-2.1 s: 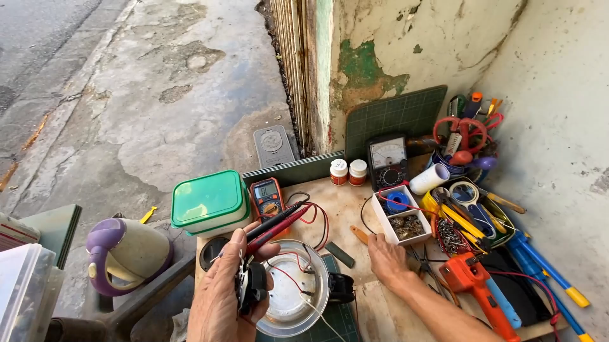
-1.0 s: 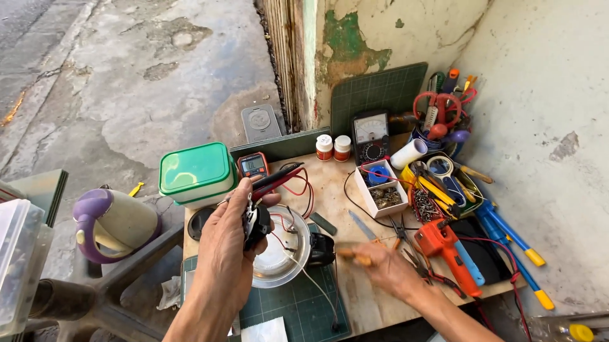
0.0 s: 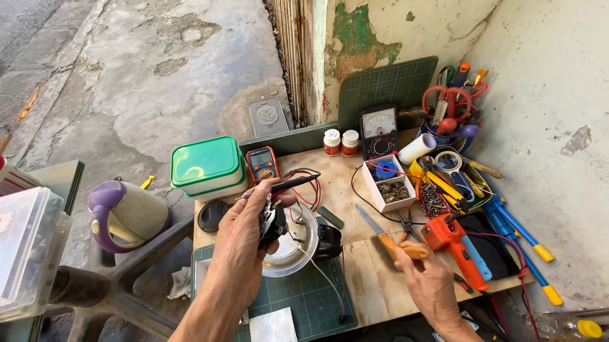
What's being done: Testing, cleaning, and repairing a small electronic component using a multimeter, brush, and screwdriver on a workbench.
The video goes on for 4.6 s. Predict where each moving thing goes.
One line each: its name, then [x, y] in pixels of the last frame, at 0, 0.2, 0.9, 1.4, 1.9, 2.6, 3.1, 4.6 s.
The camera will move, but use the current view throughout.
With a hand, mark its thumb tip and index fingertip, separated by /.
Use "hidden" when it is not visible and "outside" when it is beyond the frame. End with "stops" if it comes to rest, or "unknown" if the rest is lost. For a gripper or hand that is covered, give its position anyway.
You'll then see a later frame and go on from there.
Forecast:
black and metal kettle thermostat: [272, 225] [265, 226] [251, 222] [262, 214] [265, 219] [257, 219] [251, 213] [245, 223]
orange-handled paintbrush: [398, 252] [379, 330] [385, 262] stops
small flat dark green sharpening stone: [330, 218] [330, 218] [330, 218] [324, 211] hidden hidden [341, 224] [467, 208]
red multimeter probe: [279, 193] [276, 192] [264, 186] [273, 182] [274, 188] [270, 188] [260, 182] [256, 193]
black multimeter probe: [293, 182] [288, 183] [273, 178] [283, 175] [285, 179] [281, 178] [272, 171] [266, 186]
left hand: [267, 180]/[279, 179] [258, 180]/[275, 178] [241, 167]/[257, 168] [254, 172]/[269, 176] [253, 177]/[268, 181] [249, 176]/[263, 179] [249, 165]/[264, 171] [239, 181]/[254, 185]
right hand: [396, 261]/[395, 260] [381, 304]/[380, 310] [353, 233]/[355, 230] [326, 227]/[329, 220] [332, 235]/[314, 213] [345, 242]/[332, 223] [366, 241]/[357, 226] [476, 227]/[476, 227]

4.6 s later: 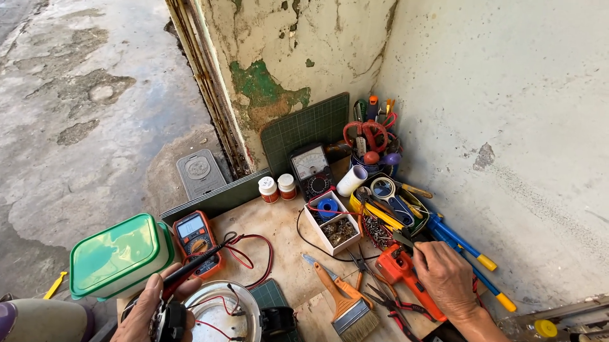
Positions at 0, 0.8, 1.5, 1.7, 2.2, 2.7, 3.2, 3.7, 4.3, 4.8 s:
black and metal kettle thermostat: [169, 322] [169, 316] [209, 319] outside [203, 329] [200, 291] [209, 296] [214, 294] [214, 297] [215, 301]
red multimeter probe: [179, 279] [180, 279] [213, 278] [238, 286] [257, 252] [254, 269] [246, 282] [246, 282] [247, 278] [259, 278]
black multimeter probe: [191, 266] [193, 263] [227, 264] [240, 287] [264, 244] [262, 256] [254, 270] [257, 271] [256, 269] [270, 270]
left hand: [153, 274]/[178, 267] [152, 271]/[178, 266] [193, 270]/[220, 263] [209, 284]/[236, 285] [167, 297]/[204, 280] [172, 305]/[189, 271] [182, 296]/[195, 281] [186, 301]/[201, 275] [189, 304]/[204, 275] [191, 312]/[208, 270]
right hand: [420, 250]/[420, 251] [421, 241]/[418, 238] [419, 231]/[419, 224] [389, 242]/[381, 231] [258, 258]/[261, 254] [260, 273]/[255, 270] [252, 292]/[247, 284] [253, 290]/[246, 283] [252, 288]/[248, 285] [251, 295]/[251, 286]

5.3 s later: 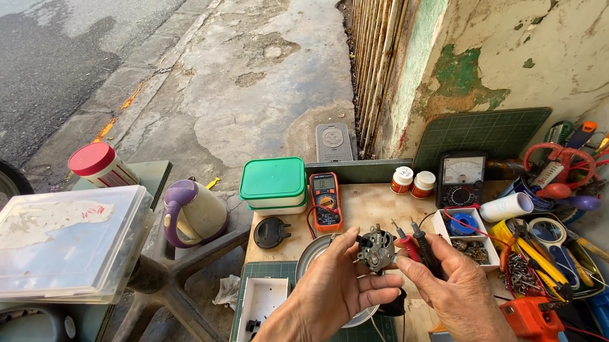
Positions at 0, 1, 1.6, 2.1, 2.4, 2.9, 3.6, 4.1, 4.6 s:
black and metal kettle thermostat: [377, 250] [355, 242] [353, 240] [359, 242] [364, 245] [368, 242] [364, 248] [344, 239] [349, 243]
red multimeter probe: [410, 248] [393, 253] [390, 253] [388, 253] [413, 293] [396, 300] [397, 294] [404, 290] [396, 287]
black multimeter probe: [424, 248] [409, 251] [406, 252] [404, 253] [411, 254] [403, 253] [405, 250] [410, 254] [404, 260]
left hand: [358, 230]/[390, 247] [374, 246]/[357, 215] [375, 246]/[354, 217] [376, 251]/[361, 215] [376, 257]/[374, 224] [374, 265]/[370, 215] [389, 267]/[358, 217] [352, 235]/[357, 226] [354, 236]/[365, 238]
right hand: [402, 259]/[397, 249] [393, 259]/[381, 242] [392, 263]/[378, 249] [392, 261]/[376, 253] [398, 260]/[380, 252] [385, 255]/[373, 252] [385, 249]/[379, 262] [389, 255]/[379, 252] [380, 262]/[371, 246]

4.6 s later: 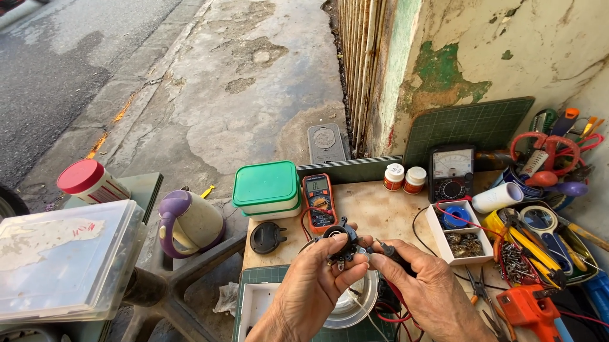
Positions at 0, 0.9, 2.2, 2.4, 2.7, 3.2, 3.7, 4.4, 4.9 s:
black and metal kettle thermostat: [341, 243] [343, 246] [340, 249] [342, 250] [348, 254] [354, 258] [356, 261] stops
red multimeter probe: [390, 284] [376, 268] [376, 274] [380, 274] [386, 281] [390, 287] [391, 291] stops
black multimeter probe: [396, 256] [399, 255] [422, 241] [416, 229] [460, 256] [452, 258] [428, 266] [422, 266] [422, 267]
left hand: [345, 236]/[356, 237] [347, 243]/[356, 229] [340, 243]/[350, 236] [339, 244]/[354, 239] [340, 246]/[360, 245] [349, 252]/[365, 251] [351, 253]/[381, 249] [354, 255]/[378, 251] [353, 255]/[377, 252]
right hand: [372, 260]/[363, 245] [384, 258]/[369, 245] [403, 235]/[395, 226] [420, 234]/[408, 211] [457, 231]/[440, 214] [414, 243]/[390, 237] [394, 255]/[387, 253] [388, 260]/[384, 261] [388, 260]/[385, 262]

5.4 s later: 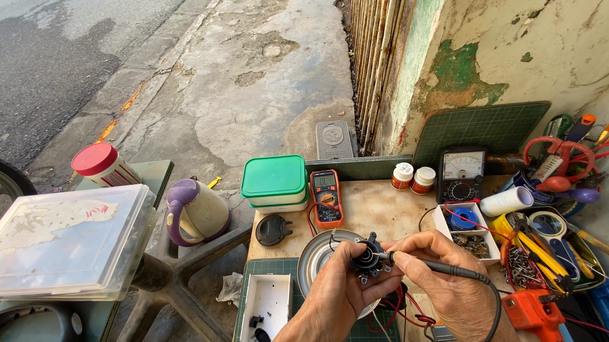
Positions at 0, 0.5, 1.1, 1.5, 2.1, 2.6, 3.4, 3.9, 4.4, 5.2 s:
black and metal kettle thermostat: [366, 257] [366, 258] [359, 250] [355, 242] [361, 232] [363, 233] [367, 235] [364, 240] [363, 240] [378, 248]
red multimeter probe: [399, 289] [396, 290] [393, 282] [400, 265] [386, 268] [386, 268] [389, 266] [391, 273] [388, 298] [390, 279]
black multimeter probe: [435, 266] [428, 268] [429, 280] [410, 284] [404, 292] [404, 292] [406, 292] [404, 294] [466, 249] [450, 270]
left hand: [364, 250]/[389, 248] [365, 250]/[385, 248] [356, 244]/[371, 245] [347, 232]/[357, 235] [356, 229]/[357, 233] [358, 230]/[354, 235] [368, 230]/[367, 241] [352, 229]/[375, 245] [350, 230]/[370, 242] [368, 237]/[381, 244]
right hand: [400, 257]/[396, 257] [394, 261]/[392, 259] [402, 263]/[385, 252] [392, 274]/[401, 281] [381, 283]/[395, 286] [381, 281]/[392, 283] [395, 280]/[378, 252] [393, 285]/[385, 270] [466, 226]/[431, 234] [413, 256]/[410, 255]

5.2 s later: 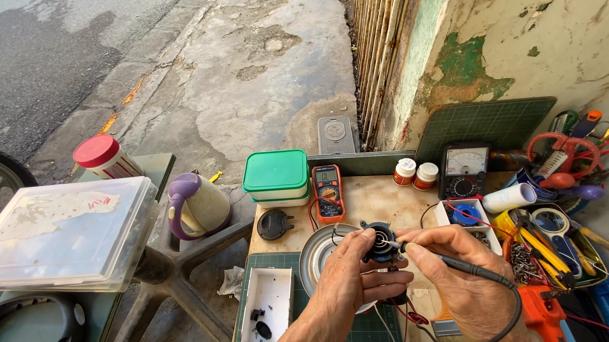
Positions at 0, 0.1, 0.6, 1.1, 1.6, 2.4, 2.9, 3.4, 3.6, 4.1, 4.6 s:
black and metal kettle thermostat: [380, 242] [382, 243] [390, 244] [390, 245] [389, 246] [364, 233] [366, 229] [389, 244] [390, 240] [398, 243] [393, 242]
red multimeter probe: [393, 271] [395, 271] hidden hidden hidden [402, 278] [416, 296] stops
black multimeter probe: [452, 263] [454, 263] [458, 268] [455, 267] [453, 268] [418, 297] [421, 282] stops
left hand: [370, 230]/[383, 238] [372, 231]/[386, 239] [383, 232]/[397, 243] [382, 233]/[397, 243] [380, 234]/[394, 244] [353, 223]/[368, 233] [364, 226]/[365, 217] [392, 266]/[381, 216] [390, 266]/[376, 207] [401, 266]/[381, 215] [392, 264]/[379, 219]
right hand: [416, 250]/[412, 249] [420, 249]/[415, 249] [423, 255]/[422, 253] [420, 256]/[419, 252] [419, 257]/[418, 253] [385, 287]/[373, 267] [430, 287]/[424, 257] [414, 251]/[402, 238] [424, 245]/[406, 236] [425, 246]/[416, 240] [420, 248]/[410, 242]

